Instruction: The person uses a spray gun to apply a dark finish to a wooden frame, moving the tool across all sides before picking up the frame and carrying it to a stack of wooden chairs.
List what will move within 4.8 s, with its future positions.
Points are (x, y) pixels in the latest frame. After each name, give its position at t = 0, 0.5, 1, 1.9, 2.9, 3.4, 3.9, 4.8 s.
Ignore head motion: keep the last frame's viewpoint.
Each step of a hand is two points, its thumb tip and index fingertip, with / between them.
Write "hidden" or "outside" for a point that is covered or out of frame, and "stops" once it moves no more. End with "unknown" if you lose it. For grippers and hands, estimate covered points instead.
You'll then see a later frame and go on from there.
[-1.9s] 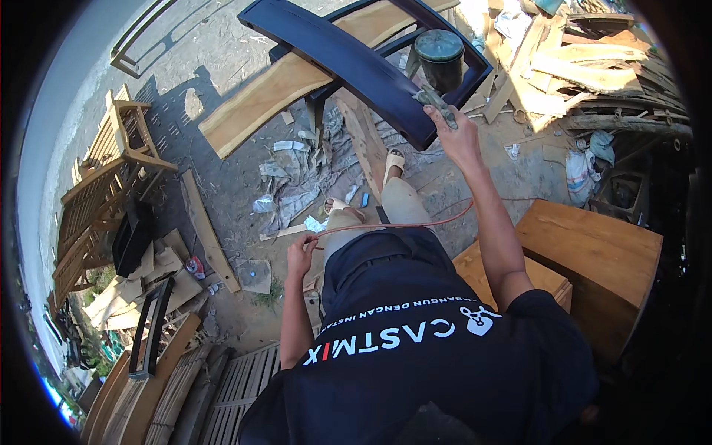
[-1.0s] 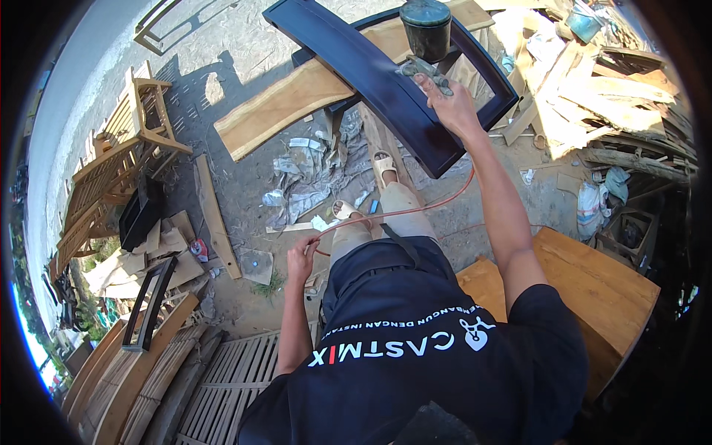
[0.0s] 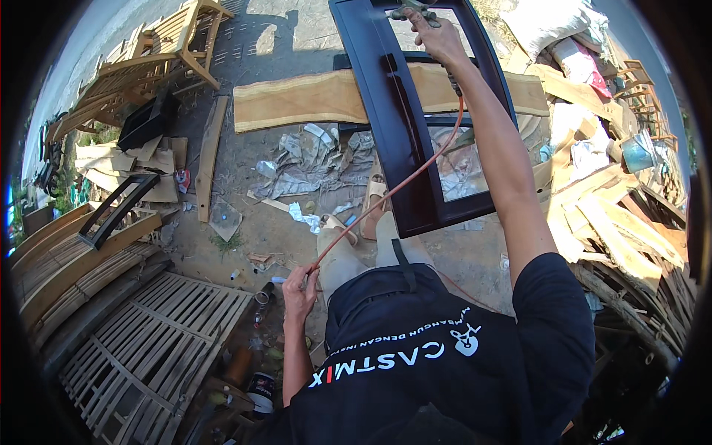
spray gun with dark paint cup: (414, 13) (475, 123) (496, 217) (442, 59) (432, 40) (460, 148) (448, 207) (394, 29)
red air hose: (398, 187) (424, 267) (465, 305) (492, 227) (487, 208) (489, 254) (482, 268) (435, 214)
left hand: (315, 273)/(314, 266) (323, 287)/(323, 281) (370, 312)/(369, 308) (439, 312)/(436, 308) (432, 307)/(429, 307) (427, 317)/(423, 317) (427, 320)/(424, 321) (372, 302)/(370, 302)
right hand: (405, 14)/(417, 34) (473, 148)/(474, 160) (501, 247)/(500, 243) (444, 82)/(445, 87) (435, 59)/(439, 67) (474, 173)/(471, 165) (469, 226)/(462, 214) (391, 52)/(406, 60)

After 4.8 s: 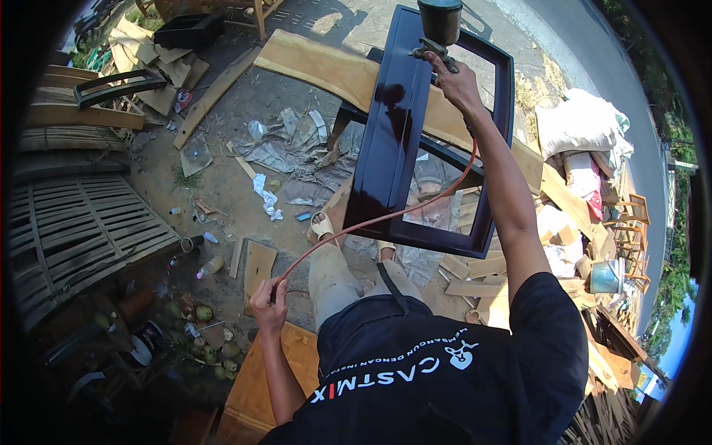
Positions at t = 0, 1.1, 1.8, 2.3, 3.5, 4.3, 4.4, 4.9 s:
spray gun with dark paint cup: (438, 42) (463, 110) (434, 265) (478, 237) (481, 82) (484, 36) (490, 46) (487, 109)
red air hose: (389, 216) (367, 248) (364, 324) (386, 326) (477, 251) (489, 215) (490, 219) (482, 261)
left hand: (283, 281)/(281, 281) (251, 254)/(250, 252) (270, 280)/(269, 276) (274, 300)/(271, 298) (395, 348)/(396, 357) (437, 321)/(436, 325) (428, 325)/(426, 327) (403, 339)/(402, 342)
right hand: (425, 56)/(434, 75) (457, 125)/(456, 149) (425, 295)/(426, 294) (467, 263)/(455, 263) (477, 97)/(468, 108) (477, 42)/(472, 52) (483, 54)/(477, 68) (486, 128)/(484, 136)

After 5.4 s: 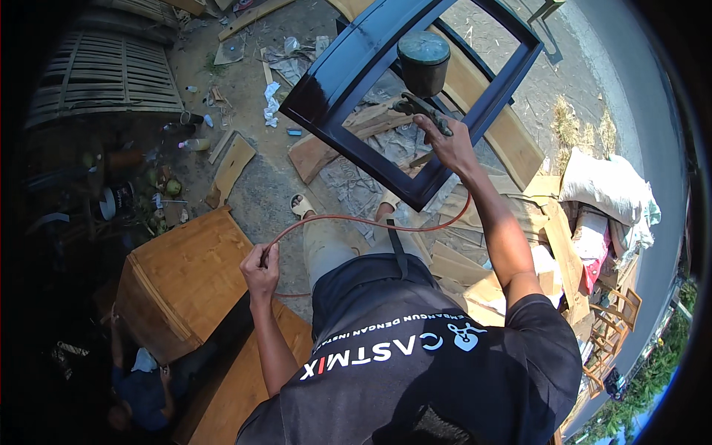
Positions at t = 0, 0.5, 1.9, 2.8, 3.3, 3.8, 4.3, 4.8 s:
spray gun with dark paint cup: (423, 93) (413, 119) (504, 9) (531, 33) outside (549, 52) (503, 24) (514, 28)
red air hose: (374, 224) (372, 231) (399, 125) (352, 77) (345, 60) (357, 76) (335, 74) (329, 74)
left hand: (273, 246)/(272, 251) (276, 247)/(274, 252) (270, 220)/(271, 232) (212, 127)/(211, 136) (202, 126)/(202, 135) (214, 117)/(213, 124) (202, 112)/(200, 121) (202, 110)/(201, 118)
right hand: (415, 117)/(423, 130) (409, 142)/(417, 157) (486, 4)/(483, 24) (508, 22)/(508, 43) outside (530, 38)/(528, 58) (482, 16)/(480, 36) (493, 19)/(488, 37)

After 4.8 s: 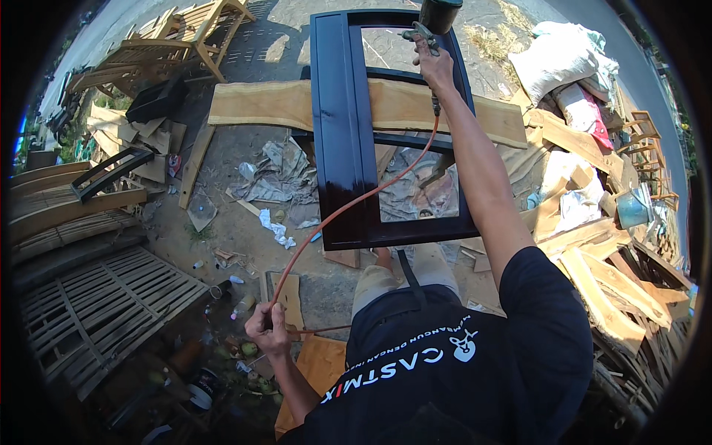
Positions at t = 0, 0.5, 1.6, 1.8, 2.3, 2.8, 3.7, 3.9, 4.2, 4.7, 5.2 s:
spray gun with dark paint cup: (431, 31) (514, 132) (572, 260) (571, 263) (529, 268) (299, 226) (184, 95) (192, 72) (220, 49) (270, 33) (271, 37)
red air hose: (354, 202) (354, 258) (497, 307) (500, 308) (461, 321) (283, 300) hidden hidden hidden (210, 104) (198, 97)
left hand: (274, 306)/(278, 311) (263, 304)/(268, 311) (487, 293)/(487, 283) (507, 298)/(507, 283) (474, 303)/(480, 291) (302, 273)/(311, 269) (209, 152)/(214, 153) (209, 133)/(214, 134) (219, 111)/(224, 113) (240, 82)/(246, 89) (211, 90)/(214, 94)
right hand: (413, 38)/(416, 54) (520, 149)/(489, 143) (561, 262)/(551, 257) (559, 267)/(550, 257) (512, 289)/(502, 268) (277, 259)/(283, 241) (173, 121)/(190, 119) (175, 94)/(192, 99) (200, 65)/(214, 74) (249, 35)/(257, 47) (255, 32)/(261, 51)

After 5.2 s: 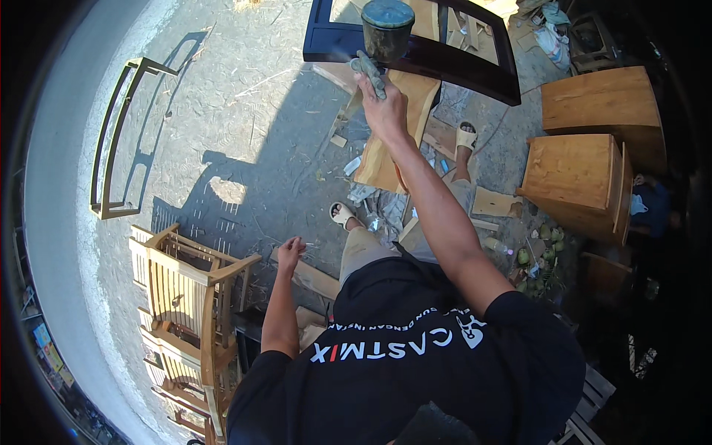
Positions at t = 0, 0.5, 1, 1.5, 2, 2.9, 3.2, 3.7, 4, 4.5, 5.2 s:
spray gun with dark paint cup: (378, 60) (362, 44) (360, 24) (468, 31) outside outside outside outside outside (485, 7) (503, 27)
red air hose: (400, 178) (397, 166) (398, 135) (460, 125) (448, 100) (459, 95) (442, 81) (423, 74) (440, 80) (474, 95) (494, 108)
left hand: (298, 239)/(301, 239) (305, 254)/(309, 256) (304, 251)/(309, 253) (415, 129)/(412, 121) (446, 161)/(445, 168) (472, 155)/(473, 163) (467, 136)/(472, 143) (455, 126)/(461, 127) (456, 140)/(462, 145) (475, 145)/(479, 153) (493, 153)/(493, 158)
right hand: (356, 77)/(367, 89) (348, 60)/(354, 72) (348, 38)/(352, 50) (451, 38)/(449, 48) outside outside/(441, 7) outside outside outside (474, 5)/(476, 14) (493, 27)/(493, 36)

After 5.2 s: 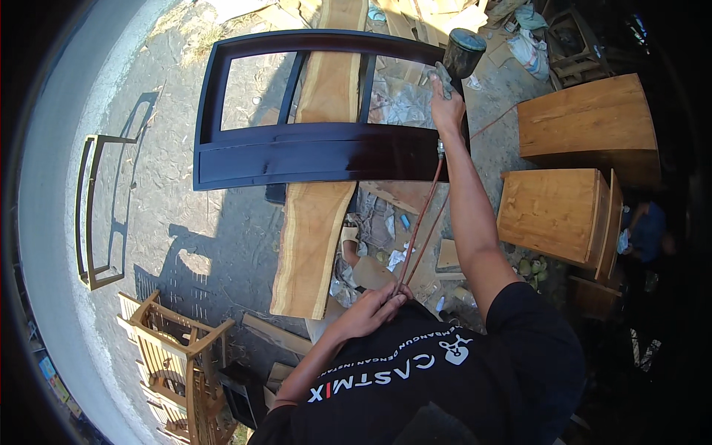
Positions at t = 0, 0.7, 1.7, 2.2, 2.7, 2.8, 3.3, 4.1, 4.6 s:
spray gun with dark paint cup: (451, 73) (326, 42) (364, 34) (461, 66) (460, 82) (451, 76) (351, 45) (251, 69) (258, 76)
red air hose: (421, 220) (373, 205) (362, 212) (417, 217) (421, 225) (418, 224) (389, 209) (353, 205) (372, 205)
left hand: (403, 297)/(408, 296) (388, 293)/(395, 290) (363, 293)/(374, 292) (395, 289)/(402, 288) (398, 296)/(403, 296) (399, 295)/(403, 295) (393, 292)/(399, 291) (372, 291)/(380, 291) (380, 294)/(387, 292)
right hand: (434, 78)/(438, 87) (311, 57)/(323, 58) (341, 43)/(357, 57) (441, 68)/(452, 81) (444, 87)/(450, 99) (433, 82)/(440, 91) (335, 59)/(347, 65) (245, 91)/(265, 99) (255, 97)/(273, 103)

